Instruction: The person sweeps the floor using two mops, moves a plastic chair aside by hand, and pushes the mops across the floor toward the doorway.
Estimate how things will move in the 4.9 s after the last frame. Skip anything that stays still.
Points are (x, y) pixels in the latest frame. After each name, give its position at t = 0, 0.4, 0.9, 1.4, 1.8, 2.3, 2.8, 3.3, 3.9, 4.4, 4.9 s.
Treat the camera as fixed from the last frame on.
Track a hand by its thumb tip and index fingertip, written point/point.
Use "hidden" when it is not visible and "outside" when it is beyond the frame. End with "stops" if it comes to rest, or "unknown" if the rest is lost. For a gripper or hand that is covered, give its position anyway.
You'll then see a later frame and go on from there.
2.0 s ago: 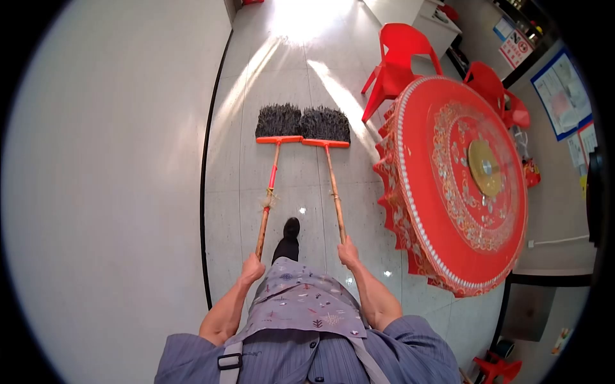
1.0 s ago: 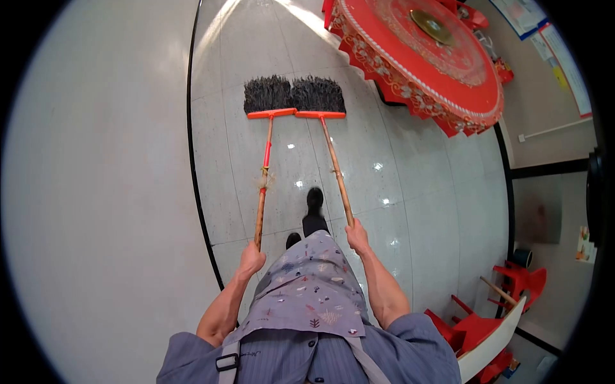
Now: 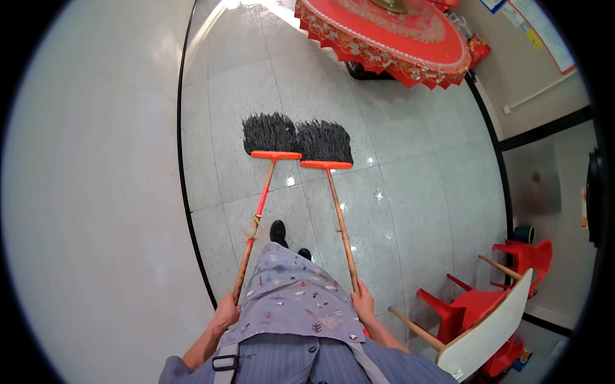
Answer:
mop with red-banded wooden handle: (266, 188) (270, 120) (273, 32) (278, 4) outside outside outside outside outside outside outside
mop with plain wooden handle: (334, 194) (334, 128) (319, 37) (306, 7) outside outside outside outside outside outside outside
left hand: (237, 306)/(232, 301) (241, 224)/(235, 223) (265, 78)/(261, 82) (274, 30)/(272, 32) (273, 13)/(270, 16) outside outside outside outside outside outside
right hand: (354, 293)/(360, 278) (362, 211)/(365, 198) (338, 70)/(337, 67) (318, 30)/(317, 29) (308, 8)/(309, 9) outside outside outside outside outside outside

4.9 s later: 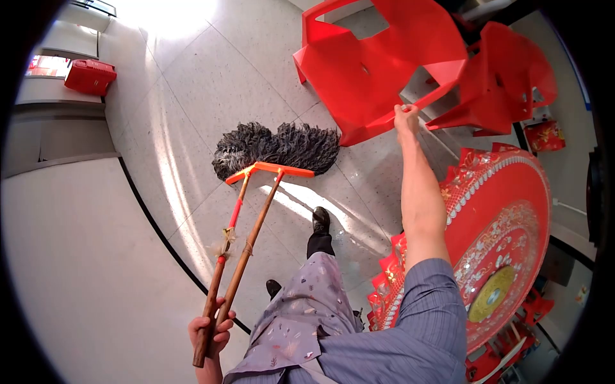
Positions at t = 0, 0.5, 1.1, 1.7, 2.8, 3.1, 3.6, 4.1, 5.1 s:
mop with red-banded wooden handle: (238, 204) (231, 206) (185, 283) (218, 329) (219, 330) (195, 314) (176, 313) (197, 311) (337, 244)
mop with plain wooden handle: (269, 201) (263, 202) (211, 289) (235, 333) (237, 334) (224, 312) (231, 335) (237, 337) (386, 262)
red plastic armchair: (375, 69) (383, 99) (345, 217) (320, 302) (361, 357) stops
left hand: (204, 320)/(222, 300) (169, 304)/(193, 288) (153, 311)/(172, 308) (193, 335)/(208, 333) (212, 342)/(217, 339) (193, 336)/(195, 335) (158, 332)/(155, 329) (166, 325)/(164, 323) (288, 283)/(283, 285)
right hand: (396, 106)/(406, 107) (389, 158)/(392, 156) (300, 279)/(303, 275) (278, 347)/(282, 345) (233, 333)/(227, 328) (212, 327)/(210, 329) (211, 360)/(210, 360) (206, 363)/(208, 360) (338, 296)/(338, 295)

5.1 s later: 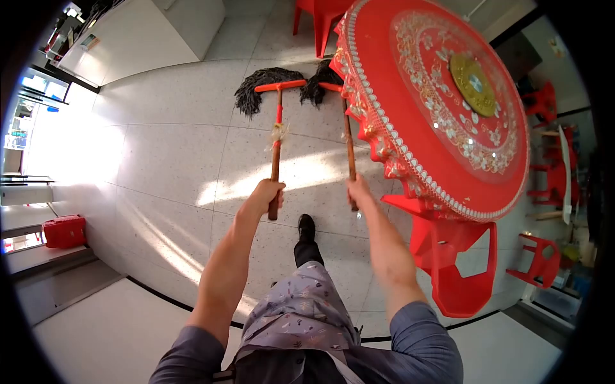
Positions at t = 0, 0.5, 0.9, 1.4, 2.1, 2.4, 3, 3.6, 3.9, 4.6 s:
mop with red-banded wooden handle: (280, 111) (244, 196) (242, 188) (230, 77) outside outside outside outside outside outside
mop with plain wooden handle: (346, 113) (336, 189) (330, 176) (294, 68) outside outside outside outside outside outside
red plastic armchair: (322, 16) (322, 16) (322, 16) (322, 16) (322, 16) (322, 16) (328, 12) (380, 21) (487, 69) (487, 69)
left hand: (284, 188)/(281, 193) (237, 316)/(235, 321) (243, 309)/(239, 311) (243, 155)/(241, 161) (268, 4)/(274, 9) outside outside outside outside outside
right hand: (348, 181)/(348, 182) (360, 300)/(365, 294) (377, 282)/(384, 273) (343, 128)/(344, 127) (262, 17)/(263, 24) outside outside outside outside outside

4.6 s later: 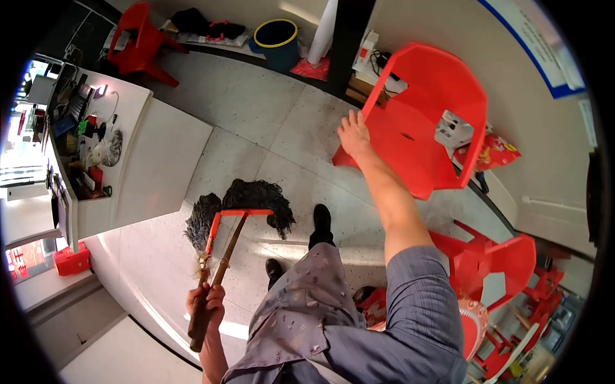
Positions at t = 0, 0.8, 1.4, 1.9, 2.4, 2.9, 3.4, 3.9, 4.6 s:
mop with red-banded wooden handle: (205, 257) (235, 222) (240, 239) (283, 246) (374, 266) (410, 266) (459, 252) (434, 267) (349, 305)
mop with plain wooden handle: (235, 235) (259, 206) (269, 220) (286, 208) (369, 189) (387, 191) (426, 186) (413, 196) (341, 246)
red plastic armchair: (418, 125) (482, 191) (478, 244) stops
left hand: (197, 289)/(204, 284) (198, 271)/(211, 264) (227, 260)/(237, 257) (329, 313)/(327, 288) (432, 275)/(432, 271) (474, 246)/(477, 248) (531, 223)/(535, 223) (513, 235)/(514, 234) (417, 275)/(420, 276)
right hand: (347, 137)/(345, 129) (460, 206)/(462, 197) (267, 236)/(265, 253) (293, 244)/(298, 248) (434, 174)/(440, 173) (463, 159)/(462, 155) (492, 118)/(488, 115) (484, 124)/(479, 120) (418, 201)/(416, 191)

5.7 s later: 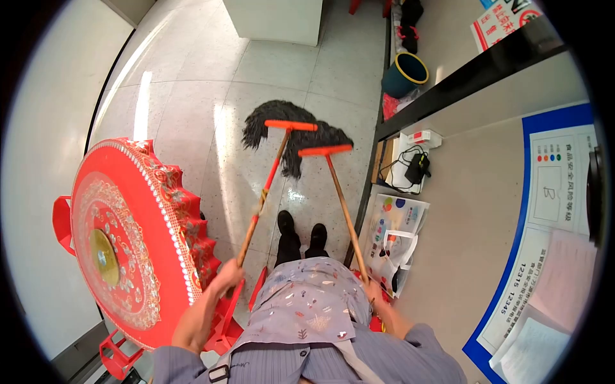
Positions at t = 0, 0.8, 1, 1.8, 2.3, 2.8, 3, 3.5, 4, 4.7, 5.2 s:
mop with red-banded wooden handle: (278, 158) (255, 132) (255, 124) outside outside outside outside outside outside (218, 29) (208, 14)
mop with plain wooden handle: (335, 180) (345, 194) (348, 182) (372, 19) (376, 7) (366, 32) (359, 13) (363, 4) (362, 65) (298, 52) (235, 24)
left hand: (242, 269)/(239, 270) (233, 242)/(229, 240) (225, 238)/(223, 229) outside outside outside outside outside outside (140, 88)/(153, 90) (215, 42)/(213, 45)
right hand: (362, 283)/(365, 286) (349, 312)/(350, 315) (350, 298)/(352, 300) (364, 53)/(364, 57) (381, 43)/(382, 47) (393, 88)/(398, 91) (378, 57)/(381, 58) (378, 39)/(379, 45) (394, 143)/(395, 148) (386, 84)/(388, 82) (286, 38)/(290, 40)

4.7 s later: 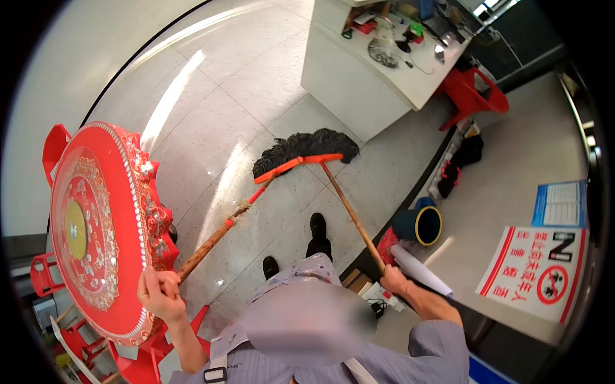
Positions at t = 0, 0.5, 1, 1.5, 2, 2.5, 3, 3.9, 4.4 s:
mop with red-banded wooden handle: (255, 197) (267, 110) (251, 164) (230, 179) (203, 87) (219, 21) (211, 20) outside outside
mop with plain wooden handle: (335, 186) (297, 104) (313, 136) (279, 146) (256, 81) (263, 26) (246, 31) (256, 7) outside
left hand: (147, 269)/(162, 282) (249, 186)/(246, 183) (256, 291)/(257, 298) (220, 306)/(221, 311) (162, 168)/(160, 172) (180, 55)/(175, 60) (153, 54)/(152, 56) (180, 5)/(181, 8) outside
right hand: (383, 278)/(387, 274) (334, 163)/(337, 165) (373, 224)/(376, 218) (341, 239)/(346, 233) (264, 148)/(270, 151) (258, 64)/(260, 66) (210, 73)/(213, 77) (222, 25)/(235, 30) outside/(315, 1)

